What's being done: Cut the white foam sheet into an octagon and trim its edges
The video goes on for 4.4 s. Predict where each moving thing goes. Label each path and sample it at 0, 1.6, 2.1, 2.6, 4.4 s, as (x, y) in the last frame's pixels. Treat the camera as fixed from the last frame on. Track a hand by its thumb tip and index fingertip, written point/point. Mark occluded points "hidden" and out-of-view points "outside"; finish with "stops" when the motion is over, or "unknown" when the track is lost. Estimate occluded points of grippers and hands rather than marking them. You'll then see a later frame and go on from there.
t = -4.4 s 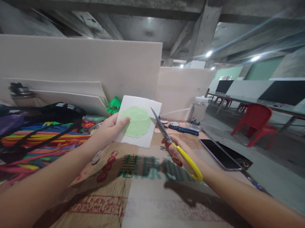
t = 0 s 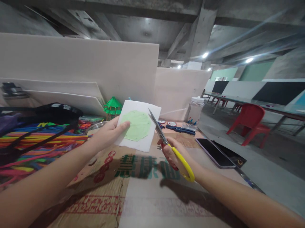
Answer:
white foam sheet with green patch: (137, 125) (142, 133) (142, 134) (143, 139) (125, 118)
scissors with red and yellow handles: (165, 141) hidden (165, 143) (164, 143) (149, 165)
left hand: (131, 121)/(133, 118) (137, 129)/(137, 130) (137, 129)/(138, 130) (138, 133)/(139, 132) (122, 119)/(123, 118)

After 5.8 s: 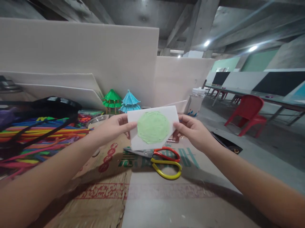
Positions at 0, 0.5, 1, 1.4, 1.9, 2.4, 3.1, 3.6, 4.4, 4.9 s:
white foam sheet with green patch: (153, 127) (142, 113) (131, 100) (132, 103) (139, 109) (140, 109) (142, 112) (141, 111) (143, 114) (144, 114)
scissors with red and yellow handles: (152, 155) (152, 155) (164, 144) (173, 140) (175, 139) stops
left hand: (138, 122)/(141, 121) (129, 109)/(131, 105) (116, 97)/(120, 92) (117, 99)/(120, 94) (125, 105)/(127, 99) (127, 106)/(128, 101) (128, 109)/(129, 102) (128, 108)/(130, 103) (129, 110)/(130, 104) (131, 112)/(132, 108)
right hand: (173, 122)/(171, 124) (169, 165)/(155, 156) (165, 156)/(161, 144) (169, 148)/(167, 141) (171, 145)/(169, 138) (170, 145)/(168, 138) (175, 145)/(169, 139) (175, 146)/(168, 141) (174, 145)/(168, 141) (174, 143)/(169, 140)

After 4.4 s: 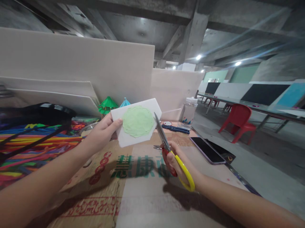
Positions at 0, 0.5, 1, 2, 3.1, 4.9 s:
white foam sheet with green patch: (138, 122) (139, 122) (140, 124) (144, 131) (131, 133) (132, 128)
scissors with red and yellow handles: (168, 148) (168, 146) (168, 146) (169, 146) (165, 149) (151, 167)
small white foam offcut: hidden hidden hidden (166, 119) (156, 124) hidden
left hand: (124, 118)/(126, 113) (126, 121)/(127, 116) (127, 121)/(129, 117) (133, 128)/(131, 127) (124, 121)/(126, 119) (124, 117)/(123, 122)

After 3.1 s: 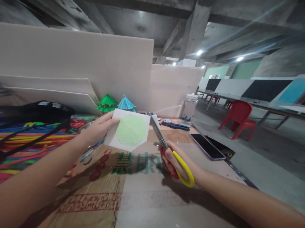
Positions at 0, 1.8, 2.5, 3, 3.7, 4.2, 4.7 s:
white foam sheet with green patch: (131, 130) (131, 125) (129, 121) (128, 113) (133, 117) stops
scissors with red and yellow handles: (165, 146) (151, 163) (152, 161) (169, 142) stops
left hand: (123, 118)/(125, 116) (123, 114)/(122, 119) (118, 109)/(118, 114) (116, 108)/(118, 112) (122, 113)/(121, 114) stops
right hand: (164, 150)/(161, 153) (173, 172)/(167, 169) (164, 170)/(154, 158) (165, 148)/(163, 146) (162, 150)/(161, 145) (166, 148)/(162, 146) (163, 149)/(162, 146)

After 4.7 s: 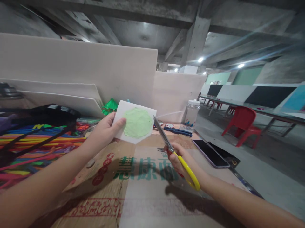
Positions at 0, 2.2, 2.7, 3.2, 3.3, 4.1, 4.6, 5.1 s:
white foam sheet with green patch: (136, 123) (141, 130) (143, 136) (143, 133) (137, 126) (134, 123) (133, 123) (142, 137)
scissors with red and yellow handles: (171, 149) (171, 149) (169, 149) (168, 148) (168, 148) (156, 164) stops
left hand: (127, 119)/(126, 119) (133, 125)/(132, 125) (136, 132)/(135, 130) (134, 128)/(133, 129) (128, 121)/(129, 122) (123, 116)/(127, 117) (123, 115)/(125, 117) (134, 130)/(130, 130)

